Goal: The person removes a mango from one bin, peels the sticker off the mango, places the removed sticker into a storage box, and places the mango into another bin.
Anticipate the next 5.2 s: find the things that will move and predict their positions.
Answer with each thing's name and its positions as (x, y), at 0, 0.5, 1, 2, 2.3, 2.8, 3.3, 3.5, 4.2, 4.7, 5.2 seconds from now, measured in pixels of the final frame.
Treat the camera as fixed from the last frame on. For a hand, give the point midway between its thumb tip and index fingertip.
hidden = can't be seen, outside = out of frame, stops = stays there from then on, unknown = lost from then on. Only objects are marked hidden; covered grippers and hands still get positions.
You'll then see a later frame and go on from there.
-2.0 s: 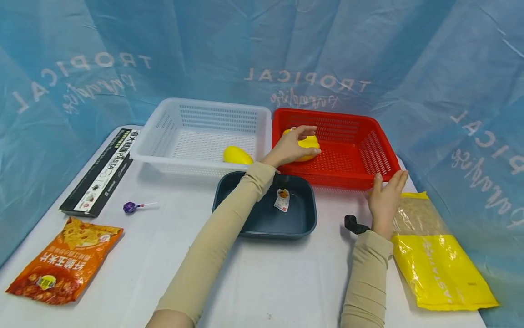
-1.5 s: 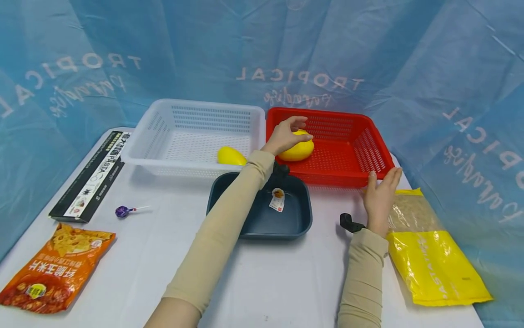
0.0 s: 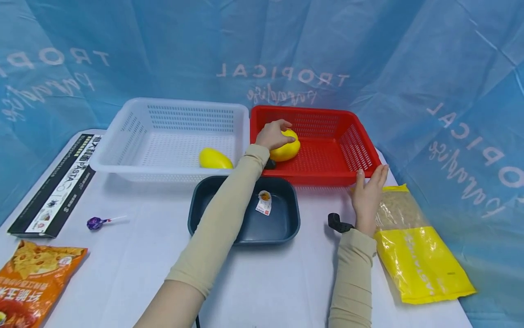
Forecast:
yellow mango: (284, 149) (290, 157) (299, 164) (297, 159) (297, 157) (295, 154) (300, 147) (305, 143) (301, 138) (294, 148) (269, 171)
white fruit sticker with orange picture: hidden (284, 155) (288, 157) (294, 160) (293, 157) (293, 153) (297, 146) (301, 142) (298, 136) (290, 144) (263, 168)
left hand: (287, 133) (287, 139) (294, 160) (290, 157) (289, 156) (287, 152) (291, 147) (295, 143) (293, 136) (285, 146) (261, 167)

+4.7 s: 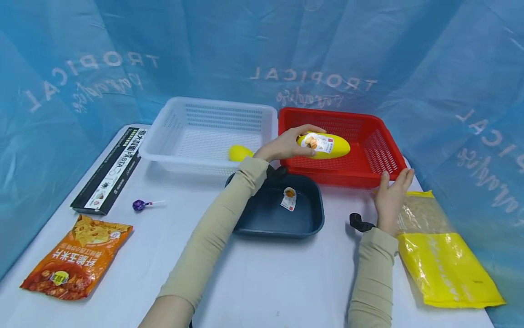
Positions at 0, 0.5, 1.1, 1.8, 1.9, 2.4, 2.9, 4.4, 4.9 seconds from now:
yellow mango: (323, 146) (300, 165) (283, 196) (282, 249) (283, 258) (280, 271) (277, 272) (271, 272) (271, 270)
white fruit sticker with orange picture: (318, 143) (292, 164) (272, 196) (272, 250) (273, 259) (273, 270) (271, 269) (266, 267) (267, 267)
left hand: (313, 144) (290, 163) (271, 194) (271, 246) (273, 254) (271, 266) (267, 266) stops
right hand: (391, 169) (391, 169) (390, 169) (379, 159) (375, 156) (329, 153) (276, 209) (255, 255) (257, 255)

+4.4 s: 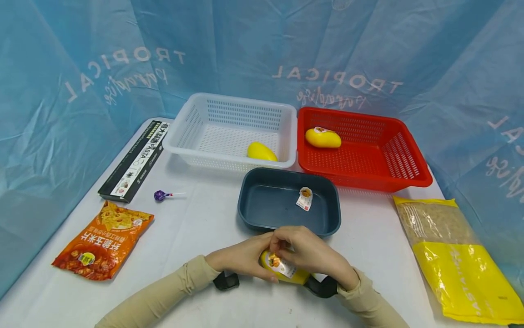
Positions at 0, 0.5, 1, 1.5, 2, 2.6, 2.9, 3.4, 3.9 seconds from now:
white fruit sticker with orange picture: (281, 264) (283, 264) (285, 265) (311, 237) (311, 218) (307, 210) (302, 206) (295, 220) (294, 218)
right hand: (271, 252) (273, 252) (279, 255) (318, 225) (313, 203) (307, 201) (303, 200) (290, 214) (287, 217)

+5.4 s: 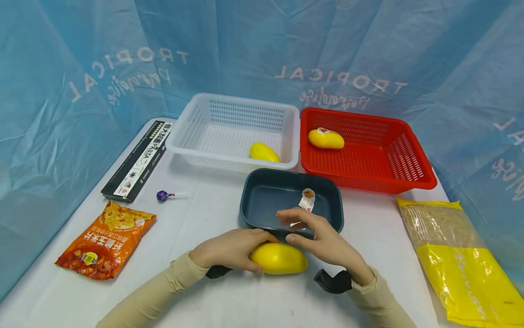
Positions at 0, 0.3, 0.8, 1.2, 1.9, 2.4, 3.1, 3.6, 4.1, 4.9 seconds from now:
yellow mango: (279, 258) (278, 277) (279, 270) (276, 272) (273, 275) (273, 275) (273, 276) (270, 278) (268, 279) (281, 206)
left hand: (265, 255) (262, 254) (252, 226) (245, 195) (221, 161) (198, 149) (184, 140) stops
right hand: (277, 226) (271, 241) (266, 261) (264, 269) (262, 276) stops

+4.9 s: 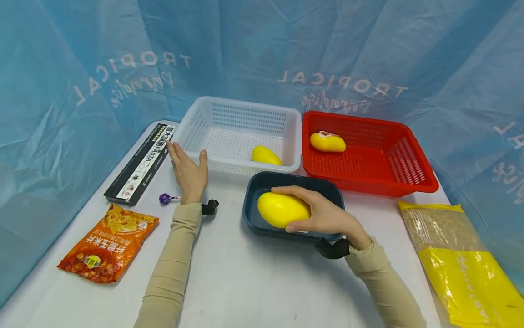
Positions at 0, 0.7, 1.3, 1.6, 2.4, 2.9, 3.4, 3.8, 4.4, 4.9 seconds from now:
yellow mango: (283, 210) (289, 178) (287, 154) (279, 148) (266, 142) (261, 146) (258, 152) (259, 155) (259, 158) (262, 158)
right hand: (273, 210) (279, 174) (278, 148) (272, 141) (258, 137) (252, 142) (247, 149) (249, 153) (250, 151) (251, 148)

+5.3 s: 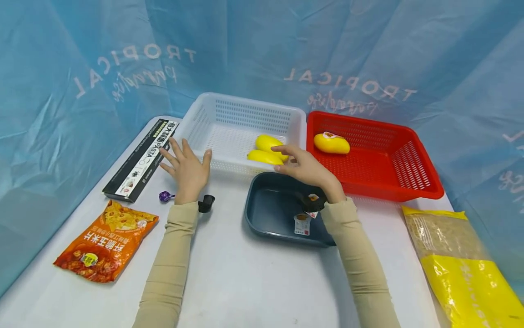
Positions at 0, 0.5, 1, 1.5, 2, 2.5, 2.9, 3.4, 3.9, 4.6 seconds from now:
left hand: (191, 144) (213, 158) (223, 166) (227, 169) (229, 167) (242, 172) (263, 182) (296, 175) (329, 156) (334, 140)
right hand: (269, 160) (332, 176) (370, 189) (375, 196) (373, 189) (391, 185) (407, 187) (413, 187) stops

